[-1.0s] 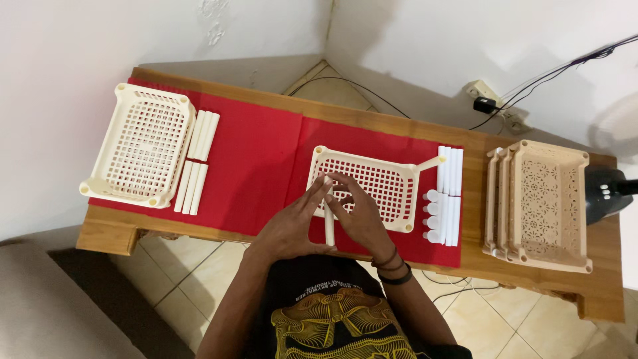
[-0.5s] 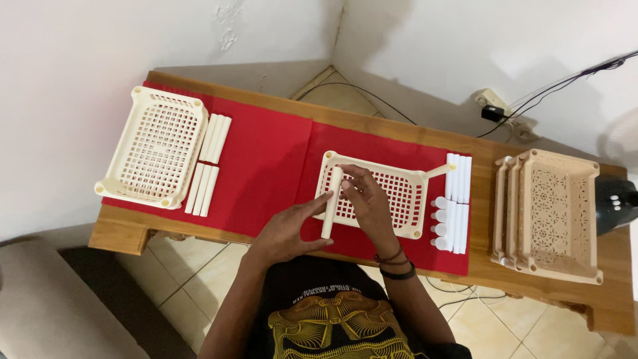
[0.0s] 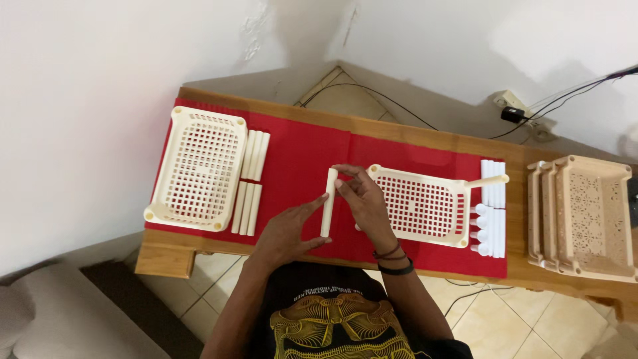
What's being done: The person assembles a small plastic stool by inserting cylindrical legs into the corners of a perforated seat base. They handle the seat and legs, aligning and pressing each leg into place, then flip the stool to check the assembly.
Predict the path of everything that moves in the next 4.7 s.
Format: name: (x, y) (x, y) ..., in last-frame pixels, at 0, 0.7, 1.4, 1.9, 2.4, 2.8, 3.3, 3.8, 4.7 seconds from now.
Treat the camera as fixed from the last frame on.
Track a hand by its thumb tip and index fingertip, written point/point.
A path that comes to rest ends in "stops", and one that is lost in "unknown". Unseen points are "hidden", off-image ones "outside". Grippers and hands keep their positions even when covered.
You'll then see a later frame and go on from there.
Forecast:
cream cylindrical plastic leg: (329, 202) (284, 177) (284, 164) (281, 164) stops
left hand: (331, 243)/(326, 194) (286, 211)/(284, 169) (279, 194)/(281, 154) (277, 193)/(277, 156) (277, 194)/(277, 156) (277, 194)/(281, 158) (272, 192)/(279, 155) (305, 169)/(302, 131) (421, 186)/(415, 153)
right hand: (338, 182)/(335, 169) (302, 160)/(294, 147) (304, 152)/(295, 142) (299, 146)/(291, 141) (300, 148)/(293, 140) (299, 156)/(294, 147) (297, 156)/(296, 147) (312, 156)/(317, 135) (445, 186)/(467, 160)

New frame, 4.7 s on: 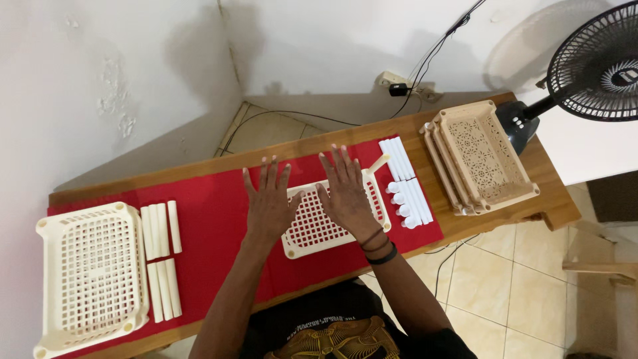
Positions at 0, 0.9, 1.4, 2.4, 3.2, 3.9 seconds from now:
cream cylindrical plastic leg: (378, 165) (378, 165) (378, 165) (362, 161) stops
left hand: (302, 192)/(285, 164) (369, 181)/(352, 156) (366, 179)/(354, 156) (368, 180)/(359, 160) (369, 177)/(355, 165) (368, 177)/(353, 162)
right hand: (317, 184)/(324, 153) (370, 174)/(377, 144) (374, 175)/(376, 150) (360, 151)/(373, 168) (358, 153)/(375, 163) (360, 150)/(376, 163)

